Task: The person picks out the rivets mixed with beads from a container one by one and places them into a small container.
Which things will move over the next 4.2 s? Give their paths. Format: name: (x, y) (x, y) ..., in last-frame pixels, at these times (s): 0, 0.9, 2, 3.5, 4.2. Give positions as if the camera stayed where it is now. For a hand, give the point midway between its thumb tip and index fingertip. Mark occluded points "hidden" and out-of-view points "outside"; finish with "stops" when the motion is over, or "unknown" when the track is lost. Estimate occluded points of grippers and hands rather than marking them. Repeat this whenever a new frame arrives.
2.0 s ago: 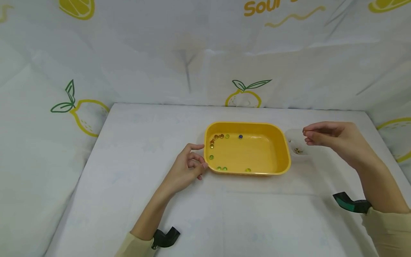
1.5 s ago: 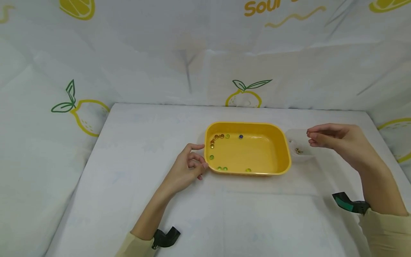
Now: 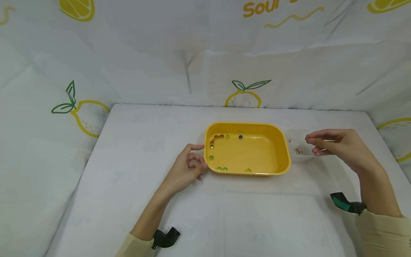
small gold rivet: (307, 138) (291, 143) (291, 143) (291, 143) hidden
right hand: (314, 140) (315, 140) (301, 130) (253, 128) (239, 129)

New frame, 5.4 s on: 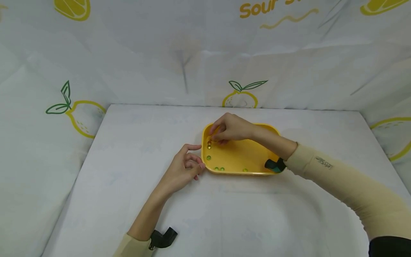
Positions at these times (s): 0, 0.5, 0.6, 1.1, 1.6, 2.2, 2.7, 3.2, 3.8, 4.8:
small gold rivet: hidden hidden hidden hidden (212, 142) (212, 142) (213, 144) (214, 147) (215, 147) (220, 140)
right hand: (216, 138) (215, 140) (215, 141) (216, 142) (218, 145) (219, 145) (219, 148) (220, 149) (220, 150) (227, 142)

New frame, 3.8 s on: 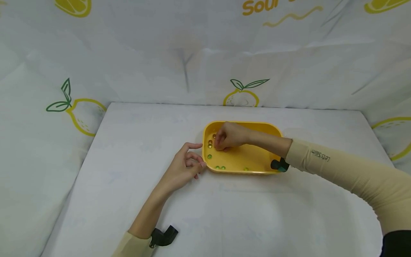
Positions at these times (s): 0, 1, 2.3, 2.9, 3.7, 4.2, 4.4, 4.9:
small gold rivet: (216, 146) (222, 139) (259, 127) (274, 127) (294, 131) (301, 134) (302, 135) (304, 139)
right hand: (221, 149) (229, 141) (268, 129) (282, 130) (303, 133) (310, 136) (312, 138) (314, 141)

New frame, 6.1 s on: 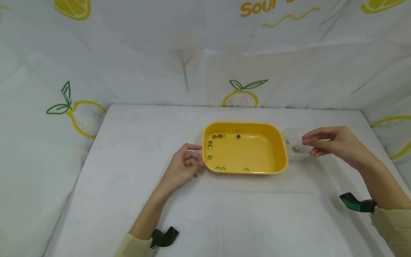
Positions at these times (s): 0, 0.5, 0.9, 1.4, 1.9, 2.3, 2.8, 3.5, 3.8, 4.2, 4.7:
small gold rivet: (302, 140) (302, 140) (289, 143) stops
right hand: (311, 141) (312, 142) (311, 141) (309, 139) (305, 134) (293, 130) (279, 126) (261, 123) (256, 123) (249, 124) (243, 125)

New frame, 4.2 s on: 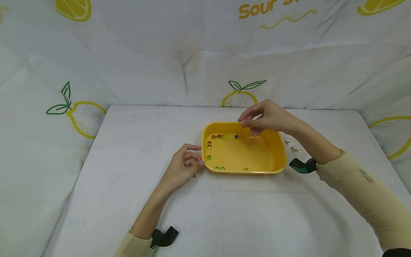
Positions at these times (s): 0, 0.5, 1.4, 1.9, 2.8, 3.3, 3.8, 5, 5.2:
small gold rivet: (216, 136) (216, 136) (216, 136) (216, 136) (216, 136) (216, 138) (216, 138) (215, 146) (215, 148)
right hand: (247, 125) (241, 126) (232, 132) (228, 134) (223, 138) (221, 140) (221, 140) (222, 148) (222, 149)

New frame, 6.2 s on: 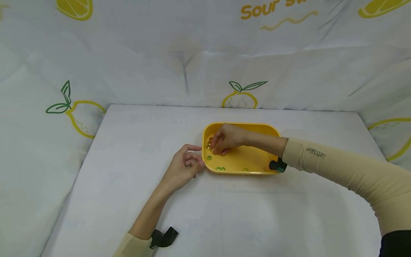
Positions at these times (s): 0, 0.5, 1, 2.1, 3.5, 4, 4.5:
small gold rivet: (212, 150) (210, 150) (210, 152) (224, 138) (273, 130) (288, 131) (293, 136)
right hand: (218, 152) (216, 153) (217, 153) (231, 140) (281, 133) (297, 134) (302, 137)

